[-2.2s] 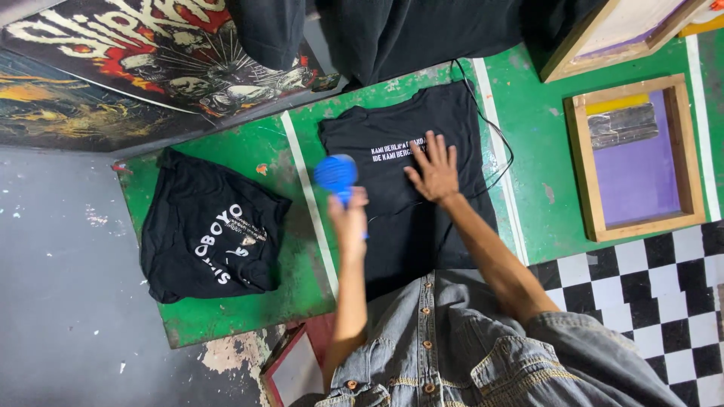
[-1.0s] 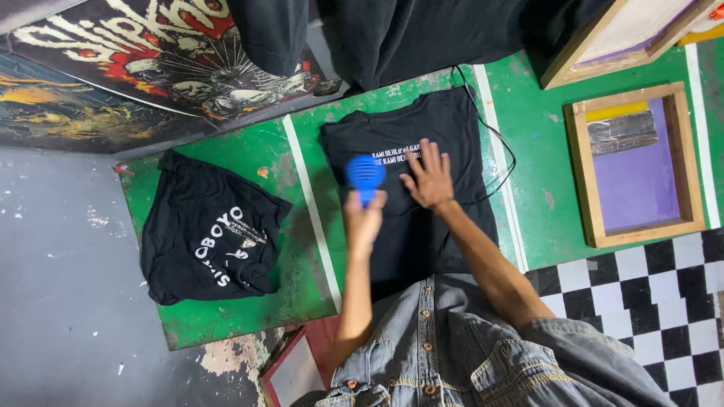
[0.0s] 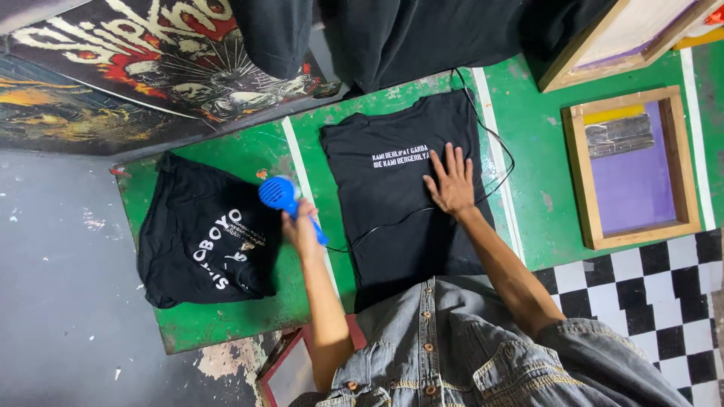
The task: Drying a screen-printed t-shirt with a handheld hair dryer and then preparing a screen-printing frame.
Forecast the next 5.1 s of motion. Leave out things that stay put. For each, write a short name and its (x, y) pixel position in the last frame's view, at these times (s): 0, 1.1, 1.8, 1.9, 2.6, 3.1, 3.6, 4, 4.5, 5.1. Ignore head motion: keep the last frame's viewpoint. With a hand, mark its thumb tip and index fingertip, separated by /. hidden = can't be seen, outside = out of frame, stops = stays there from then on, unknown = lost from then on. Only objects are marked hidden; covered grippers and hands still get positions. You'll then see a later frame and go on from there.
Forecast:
blue handheld hair dryer: (282, 197) (274, 204) (482, 214) (428, 193) (393, 184) (445, 184) (289, 194) (530, 221) (317, 183) (452, 183)
left hand: (309, 202)/(303, 202) (301, 205)/(296, 208) (470, 235)/(464, 227) (428, 213)/(421, 213) (407, 205)/(397, 205) (442, 207)/(432, 201) (316, 202)/(309, 203) (508, 238)/(501, 226) (337, 199)/(330, 197) (450, 206)/(436, 191)
right hand: (423, 177)/(429, 152) (441, 176)/(450, 150) (375, 195)/(372, 170) (393, 189)/(393, 163) (384, 189)/(383, 164) (390, 187)/(392, 160) (426, 180)/(433, 153) (362, 197)/(357, 173) (414, 183)/(413, 161) (378, 186)/(375, 168)

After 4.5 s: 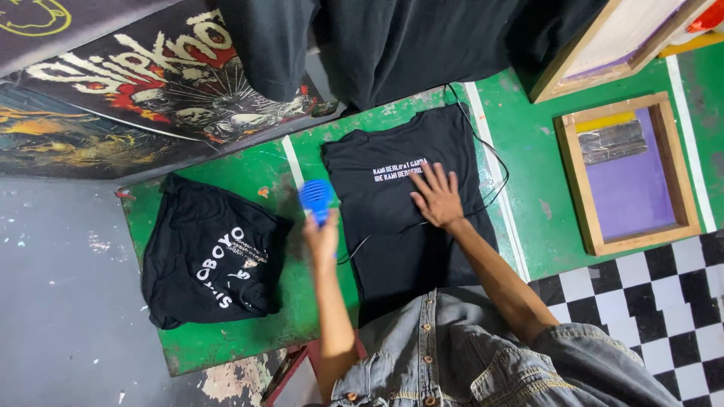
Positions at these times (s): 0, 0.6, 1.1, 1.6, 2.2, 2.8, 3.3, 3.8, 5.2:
blue handheld hair dryer: (317, 199) (447, 193) (368, 191) (338, 206) (443, 197) (326, 195) (499, 209) (281, 214) (294, 215)
left hand: (337, 214)/(329, 212) (447, 215)/(432, 202) (382, 209)/(373, 208) (357, 222)/(351, 221) (440, 219)/(430, 214) (344, 210)/(339, 213) (484, 230)/(474, 222) (303, 219)/(297, 222) (316, 219)/(311, 223)
right hand: (412, 195)/(410, 174) (377, 200)/(373, 183) (412, 194)/(411, 171) (414, 190)/(416, 166) (399, 198)/(395, 171) (418, 186)/(424, 160) (372, 202)/(369, 176) (438, 182)/(446, 156) (442, 184)/(450, 160)

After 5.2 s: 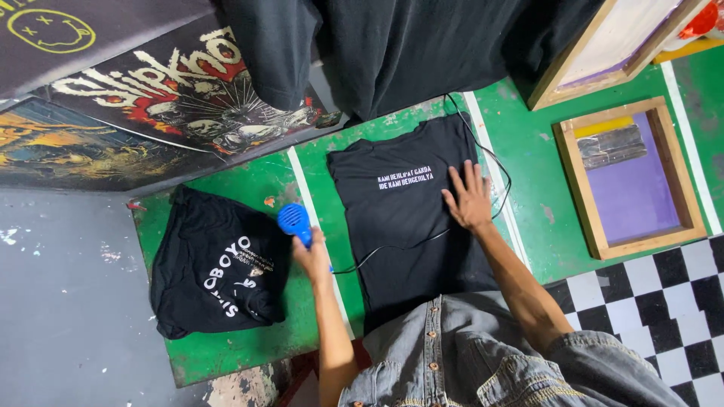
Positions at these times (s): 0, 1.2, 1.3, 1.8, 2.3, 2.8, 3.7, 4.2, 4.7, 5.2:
blue handheld hair dryer: (296, 223) (288, 224) (293, 224) (503, 224) (318, 215) (379, 208) (276, 240) (465, 205) (330, 218) (381, 205)
left hand: (318, 227)/(313, 231) (318, 230)/(305, 230) (318, 229)/(310, 232) (491, 244)/(481, 237) (339, 224)/(335, 230) (395, 222)/(388, 223) (300, 242)/(297, 248) (466, 225)/(454, 221) (347, 229)/(342, 233) (399, 222)/(388, 219)
right hand: (442, 192)/(449, 167) (441, 197)/(446, 172) (435, 196)/(440, 171) (361, 225)/(355, 201) (435, 199)/(441, 173) (397, 206)/(399, 182) (439, 193)/(446, 170) (377, 208)/(375, 184) (430, 202)/(434, 176) (373, 215)/(370, 194)

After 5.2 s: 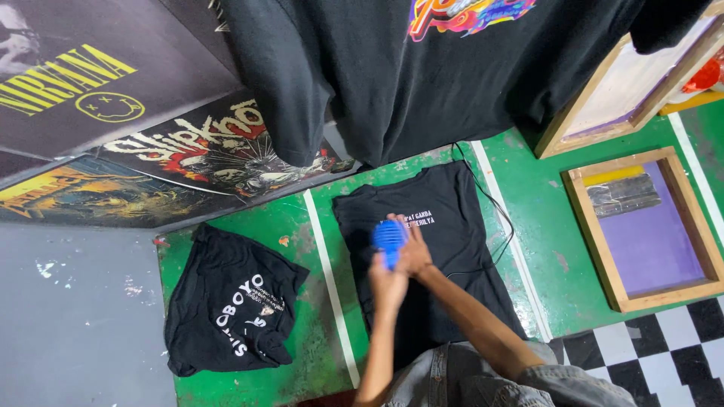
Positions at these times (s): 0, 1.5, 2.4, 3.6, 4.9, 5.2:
blue handheld hair dryer: (389, 240) (534, 304) (390, 242) (368, 251) (482, 259) (494, 275)
left hand: (406, 258)/(395, 254) (508, 317)/(501, 301) (403, 262)/(396, 256) (383, 267)/(380, 270) (477, 283)/(468, 279) (486, 294)/(470, 294)
right hand: (381, 249)/(379, 228) (369, 256)/(366, 232) (384, 253)/(382, 229) (412, 242)/(411, 217) (380, 253)/(376, 230) (393, 251)/(390, 227)

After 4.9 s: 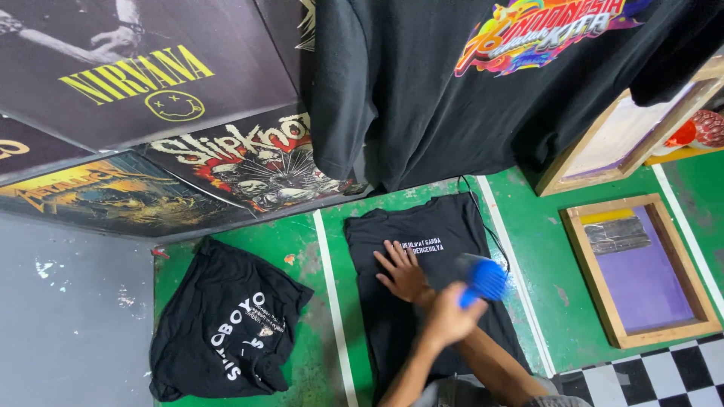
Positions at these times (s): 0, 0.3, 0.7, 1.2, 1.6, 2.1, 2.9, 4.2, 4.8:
blue handheld hair dryer: (483, 280) (495, 295) (299, 273) (503, 291) (413, 269) (315, 283) (474, 264) (472, 261) (367, 266)
left hand: (479, 303)/(469, 300) (488, 314)/(473, 314) (318, 283)/(313, 289) (489, 312)/(483, 303) (416, 290)/(408, 282) (332, 291)/(323, 291) (475, 286)/(463, 284) (473, 286)/(463, 281) (383, 282)/(381, 284)
right hand: (379, 274)/(376, 251) (391, 272)/(389, 248) (445, 267)/(448, 241) (375, 278)/(372, 254) (417, 284)/(419, 253) (442, 270)/(447, 246) (378, 261)/(376, 237) (413, 270)/(415, 244) (414, 263)/(417, 239)

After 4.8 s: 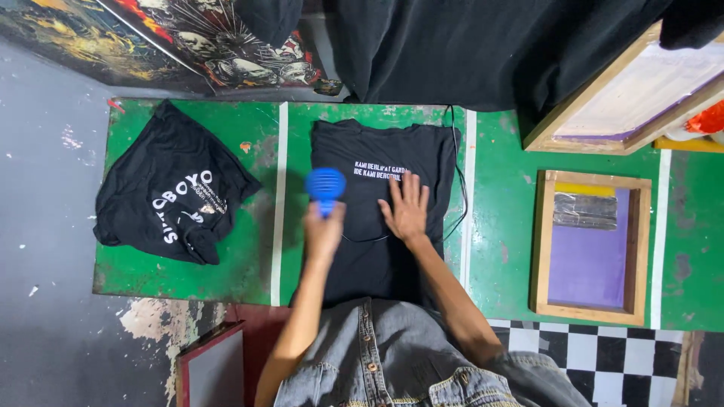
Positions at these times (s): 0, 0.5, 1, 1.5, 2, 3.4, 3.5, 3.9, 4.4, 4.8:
blue handheld hair dryer: (326, 188) (508, 310) (253, 189) (439, 223) (379, 182) (285, 171) (244, 182) (329, 189) (459, 258) (252, 191)
left hand: (338, 207)/(335, 209) (474, 305)/(491, 296) (278, 200)/(273, 200) (430, 245)/(426, 233) (382, 210)/(377, 205) (305, 188)/(300, 184) (270, 195)/(264, 192) (340, 212)/(335, 210) (432, 264)/(441, 248) (273, 201)/(269, 205)
right hand: (381, 203)/(392, 182) (326, 204)/(331, 176) (403, 207)/(419, 182) (347, 195)/(357, 169) (385, 199)/(387, 176) (404, 204)/(418, 180) (414, 205)/(430, 183) (378, 194)/(391, 171) (356, 206)/(360, 181) (410, 203)/(423, 181)

